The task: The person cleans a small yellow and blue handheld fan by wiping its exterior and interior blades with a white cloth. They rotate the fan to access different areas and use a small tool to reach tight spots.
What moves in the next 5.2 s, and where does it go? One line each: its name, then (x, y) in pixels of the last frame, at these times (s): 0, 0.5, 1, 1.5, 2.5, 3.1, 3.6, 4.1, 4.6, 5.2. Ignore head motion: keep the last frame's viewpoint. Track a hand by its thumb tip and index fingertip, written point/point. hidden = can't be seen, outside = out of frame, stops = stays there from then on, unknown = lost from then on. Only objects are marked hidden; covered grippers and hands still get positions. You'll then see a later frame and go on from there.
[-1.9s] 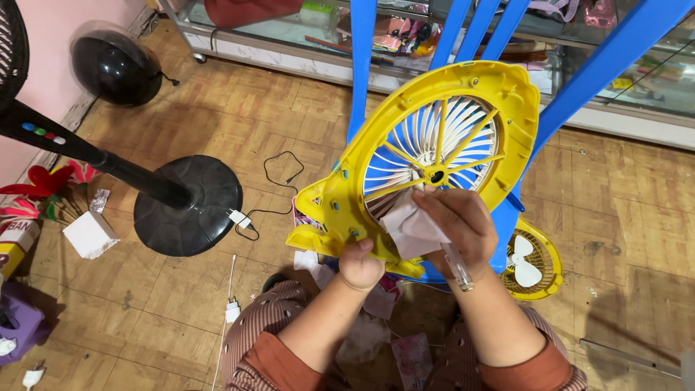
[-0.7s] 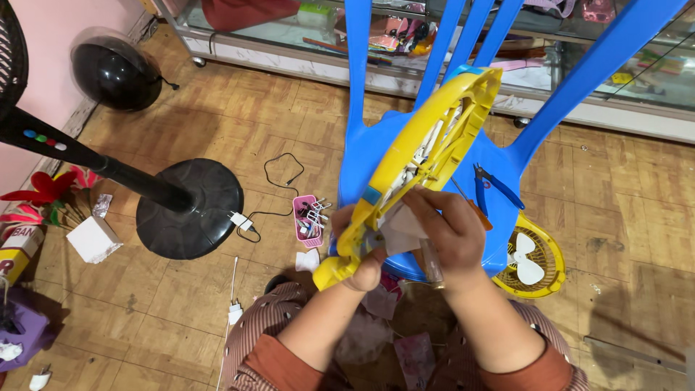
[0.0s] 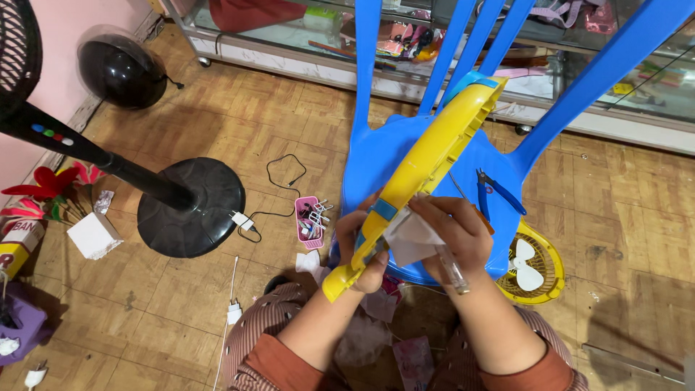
yellow fan housing with white grille: (424, 174) (422, 176) (425, 181) (423, 177) (418, 170) (421, 173) (420, 175) (419, 173) (423, 178) (411, 164)
white cleaning cloth: (413, 237) (416, 235) (421, 238) (421, 229) (409, 226) (416, 230) (416, 232) (413, 235) (411, 236) (460, 202)
clear-handled screwdriver: (450, 264) (452, 257) (455, 257) (463, 256) (448, 256) (456, 262) (457, 265) (457, 267) (441, 270) (502, 211)
left hand: (388, 254)/(370, 215) (393, 251)/(374, 215) (391, 248)/(377, 216) (383, 249)/(367, 207) (380, 248)/(370, 207) (382, 253)/(365, 213) (380, 255)/(364, 215) (377, 256)/(361, 216) (389, 258)/(367, 219) (369, 236)/(371, 206)
right hand: (417, 220)/(415, 198) (410, 214)/(426, 207) (412, 213)/(428, 206) (419, 211)/(436, 200) (406, 214)/(423, 205) (413, 213)/(430, 206) (413, 216)/(431, 210) (408, 221)/(425, 213) (404, 218)/(422, 210) (466, 189)/(462, 188)

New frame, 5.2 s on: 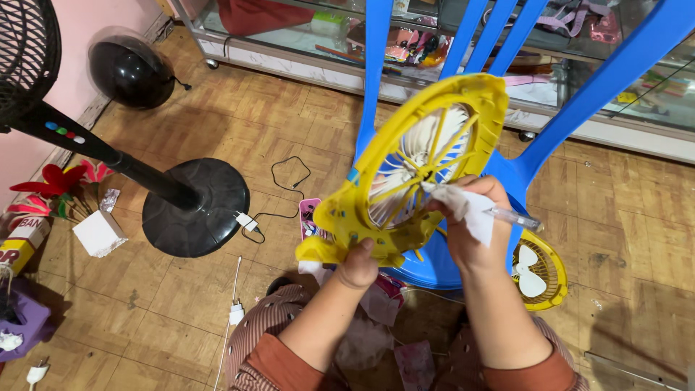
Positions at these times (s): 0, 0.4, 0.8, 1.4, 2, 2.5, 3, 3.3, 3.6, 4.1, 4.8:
yellow fan housing with white grille: (415, 168) (399, 156) (403, 148) (419, 156) (424, 163) (426, 162) (429, 161) (429, 159) (429, 162) (412, 153) (429, 162)
white cleaning cloth: (465, 206) (461, 188) (437, 211) (423, 214) (446, 220) (443, 219) (457, 217) (453, 218) (454, 215) (457, 206) (421, 225)
clear-handled screwdriver: (506, 216) (490, 200) (482, 233) (462, 242) (494, 230) (488, 234) (502, 223) (496, 225) (497, 220) (498, 210) (463, 251)
left hand: (372, 239)/(375, 209) (360, 209)/(358, 195) (346, 195)/(360, 168) (365, 206)/(368, 183) (367, 214)/(373, 192) (370, 216)/(374, 195) (371, 217)/(375, 195) (370, 215)/(375, 195) (375, 220)/(372, 193) (362, 209)/(367, 191) (384, 221)/(368, 203)
right hand: (471, 193)/(466, 192) (445, 190)/(449, 179) (450, 199)/(444, 189) (429, 203)/(436, 194) (454, 206)/(452, 196) (444, 209)/(451, 197) (456, 209)/(461, 198) (453, 208)/(458, 197) (452, 202)/(456, 191) (457, 200)/(460, 189) (421, 210)/(433, 202)

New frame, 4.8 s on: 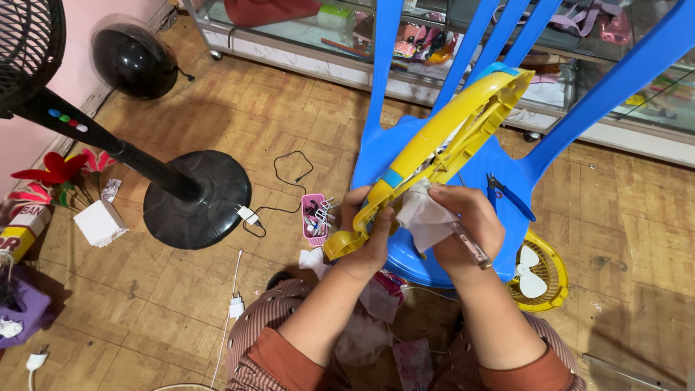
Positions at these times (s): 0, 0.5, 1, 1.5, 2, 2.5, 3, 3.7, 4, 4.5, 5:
yellow fan housing with white grille: (434, 155) (426, 158) (420, 154) (428, 156) (425, 151) (385, 135) (322, 115) (339, 119) (346, 121) (416, 184) (459, 204)
white cleaning cloth: (426, 216) (434, 216) (440, 217) (449, 218) (456, 209) (475, 204) (451, 193) (439, 201) (451, 193) (529, 179) (567, 179)
clear-handled screwdriver: (467, 242) (476, 247) (486, 239) (499, 228) (502, 220) (518, 203) (487, 187) (479, 193) (492, 188) (571, 191) (618, 203)
left hand: (389, 213)/(373, 195) (381, 211)/(367, 190) (368, 212)/(367, 189) (369, 208)/(377, 186) (371, 201)/(373, 181) (345, 182)/(352, 157) (302, 168)/(326, 145) unknown
right hand: (426, 202)/(439, 193) (433, 205)/(451, 196) (430, 208)/(449, 197) (463, 205)/(453, 194) (453, 193)/(459, 186) (471, 202)/(476, 186) (449, 191)/(446, 182) (437, 191)/(436, 187) (449, 187)/(448, 181) (528, 165)/(537, 164) (575, 170)/(586, 171)

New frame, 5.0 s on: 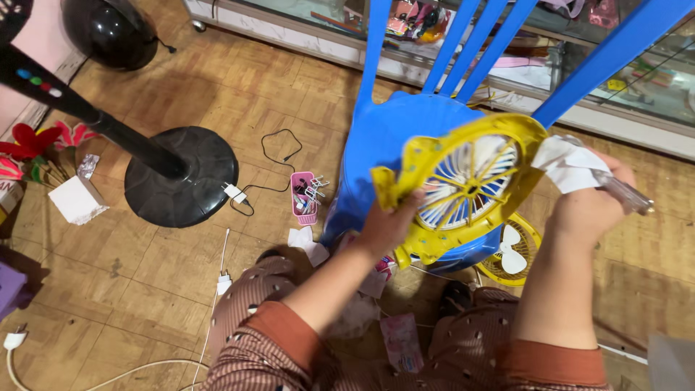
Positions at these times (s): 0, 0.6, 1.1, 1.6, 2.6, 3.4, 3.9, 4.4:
yellow fan housing with white grille: (462, 187) (405, 117) (359, 116) (361, 117) (436, 154) (446, 147) stops
white cleaning cloth: (569, 164) (600, 172) (489, 195) (503, 187) (547, 217) (524, 240) (520, 236) (513, 230)
clear-handled screwdriver: (619, 190) (645, 199) (516, 184) (529, 185) (591, 224) (566, 238) (559, 226) (559, 229)
crumpled white wipe: (302, 238) (302, 238) (302, 238) (302, 238) (302, 238) (302, 238) (309, 232) (364, 167)
left hand: (419, 194)/(425, 185) (350, 151)/(385, 136) (331, 152)/(367, 137) (331, 151)/(372, 132) (398, 175)/(396, 174) (325, 237)/(311, 230) (314, 240)/(301, 234) (337, 178)/(341, 173)
right hand: (578, 155)/(589, 156) (624, 169)/(616, 154) (490, 181)/(489, 179) (511, 175)/(500, 166) (563, 211)/(549, 202) (533, 236)/(518, 226) (530, 225)/(515, 219) (516, 233)/(508, 218)

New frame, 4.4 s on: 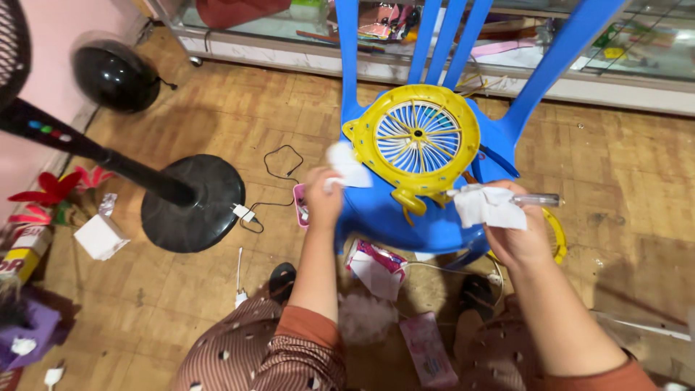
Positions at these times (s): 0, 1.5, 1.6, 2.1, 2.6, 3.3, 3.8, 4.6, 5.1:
yellow fan housing with white grille: (414, 139) (414, 139) (414, 139) (431, 106) (386, 136) (396, 138) (423, 153) (393, 140) (394, 142)
white cleaning cloth: (489, 206) (475, 150) (468, 152) (490, 154) (458, 181) (415, 198) (433, 188) (463, 178) (451, 179)
clear-handled screwdriver: (530, 200) (509, 159) (503, 160) (523, 166) (508, 190) (465, 225) (484, 198) (508, 173) (490, 169)
crumpled white wipe: (346, 166) (373, 170) stops
left hand: (333, 182)/(336, 177) (354, 145)/(347, 149) (358, 146)/(354, 151) (358, 140)/(345, 116) (339, 189)/(337, 149) (355, 196)/(354, 180) (374, 206)/(364, 178) (338, 188)/(345, 160) (339, 192)/(344, 165)
right hand: (491, 209)/(484, 196) (480, 147)/(474, 140) (472, 149)/(466, 141) (492, 148)/(494, 140) (466, 172)/(462, 170) (411, 190)/(424, 178) (428, 177)/(437, 166) (474, 164)/(462, 161) (455, 162)/(437, 169)

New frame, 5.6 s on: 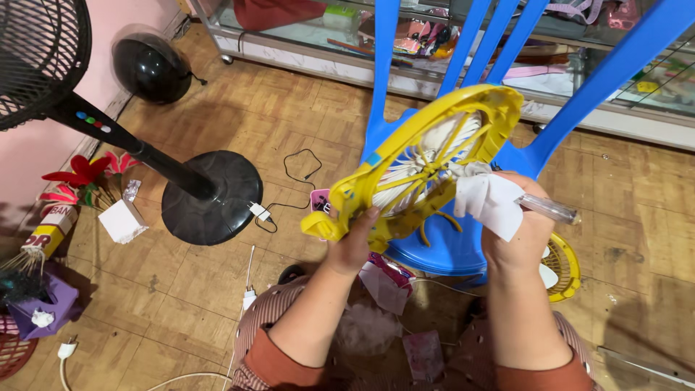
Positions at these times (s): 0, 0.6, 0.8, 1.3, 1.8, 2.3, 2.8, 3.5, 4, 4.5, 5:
yellow fan housing with white grille: (421, 165) (450, 186) (453, 189) (446, 179) (445, 183) (430, 179) (322, 131) (296, 129) (331, 132) (404, 167) (428, 178)
white cleaning cloth: (489, 200) (492, 209) (487, 212) (471, 210) (469, 213) (490, 204) (441, 203) (447, 200) (458, 195) (467, 224) (448, 223)
clear-handled screwdriver: (542, 206) (546, 199) (537, 201) (523, 219) (520, 217) (546, 214) (477, 196) (481, 192) (504, 191) (535, 245) (506, 251)
left hand: (374, 209)/(371, 184) (402, 229)/(404, 192) (404, 230)/(408, 192) (403, 217)/(404, 181) (403, 217)/(399, 179) (390, 206)/(382, 168) (300, 171)/(285, 150) (282, 166)/(273, 155) (297, 176)/(295, 146) (336, 199)/(336, 159) (358, 214)/(357, 176)
right hand: (493, 191)/(494, 182) (490, 200)/(490, 189) (479, 201)/(482, 188) (465, 204)/(474, 187) (465, 206)/(472, 189) (485, 192)/(497, 182) (444, 201)/(439, 195) (447, 199)/(446, 196) (459, 191)/(462, 183) (476, 215)/(487, 206) (450, 212)/(462, 198)

